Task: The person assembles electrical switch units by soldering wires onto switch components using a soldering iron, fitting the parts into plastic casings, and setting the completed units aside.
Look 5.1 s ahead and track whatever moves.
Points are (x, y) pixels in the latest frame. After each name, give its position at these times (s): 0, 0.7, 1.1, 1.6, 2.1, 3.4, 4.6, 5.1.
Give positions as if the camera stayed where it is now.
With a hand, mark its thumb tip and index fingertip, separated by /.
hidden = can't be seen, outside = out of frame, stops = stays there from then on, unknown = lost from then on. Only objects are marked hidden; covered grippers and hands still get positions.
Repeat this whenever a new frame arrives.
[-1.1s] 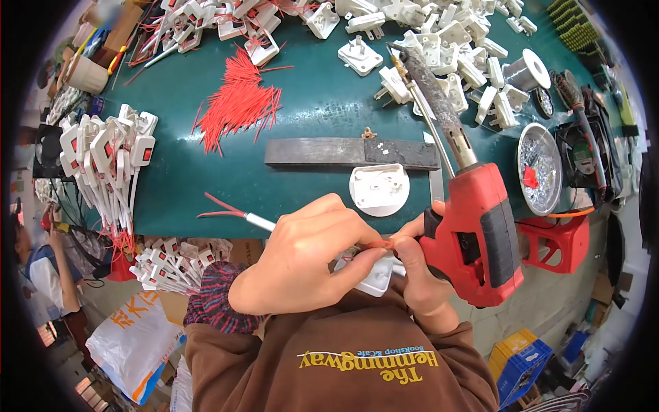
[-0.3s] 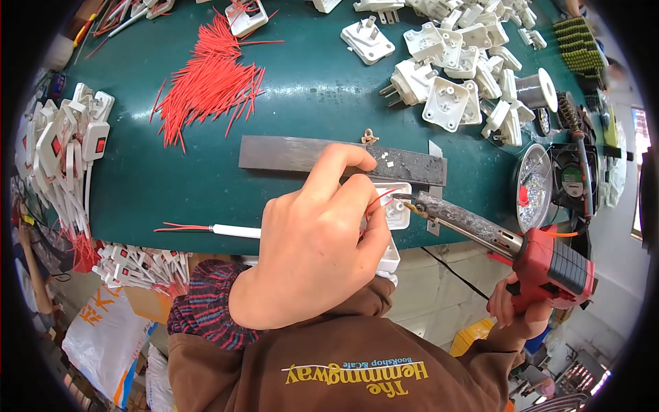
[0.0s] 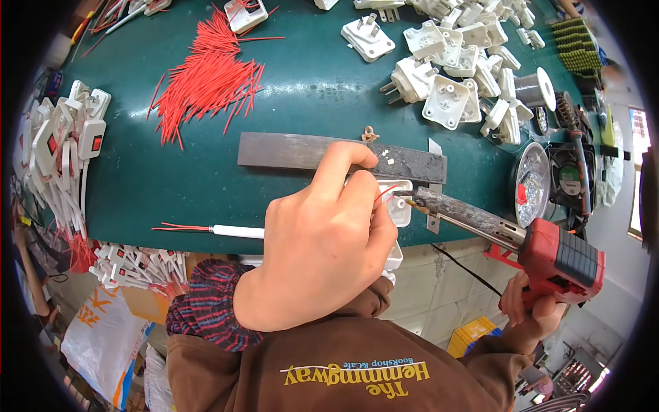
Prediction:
red soldering gun: (537, 250) (539, 263) (545, 264) (514, 221) (506, 214) (504, 314) (513, 332) (537, 285)
left hand: (370, 206)/(363, 209) (370, 205)/(361, 209) (369, 205)/(363, 208) (378, 207)/(365, 208) (379, 235)/(382, 223) (373, 217)/(370, 215) (374, 220)/(378, 214) (373, 220)/(377, 214)
right hand: (557, 313)/(521, 267) (548, 326)/(522, 270) (541, 326)/(519, 259) (448, 267)/(451, 213) (438, 258)/(447, 212) (495, 377)/(477, 320) (491, 378)/(486, 344) (506, 353)/(498, 273)

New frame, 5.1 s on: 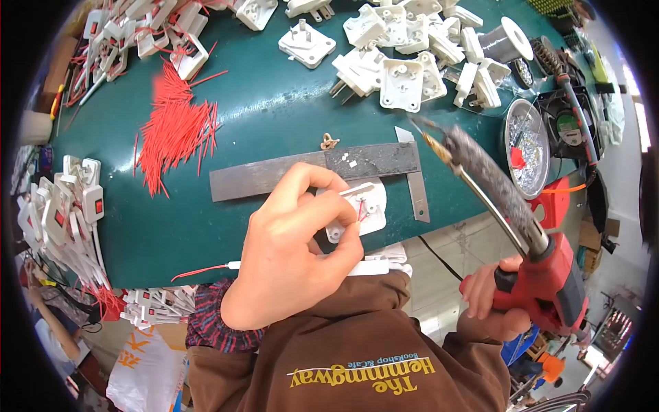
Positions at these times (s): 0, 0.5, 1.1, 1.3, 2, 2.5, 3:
red soldering gun: (543, 263) (516, 140) (510, 146) (513, 147) (515, 147) (520, 153) (523, 161)
white switch with cord and red wires: (364, 267) (362, 263) hidden (34, 214) hidden hidden hidden
white plug casing: (307, 44) (307, 44) (307, 44) (307, 44) (307, 44) (314, 48) (256, 48)
left hand: (346, 227)/(346, 220) (356, 264)/(351, 222) unknown
right hand: (516, 341)/(496, 255) (526, 201)/(459, 135) (516, 178)/(467, 135) (515, 178)/(467, 135) (516, 185)/(468, 141) (510, 192)/(474, 147) (518, 201)/(476, 152)

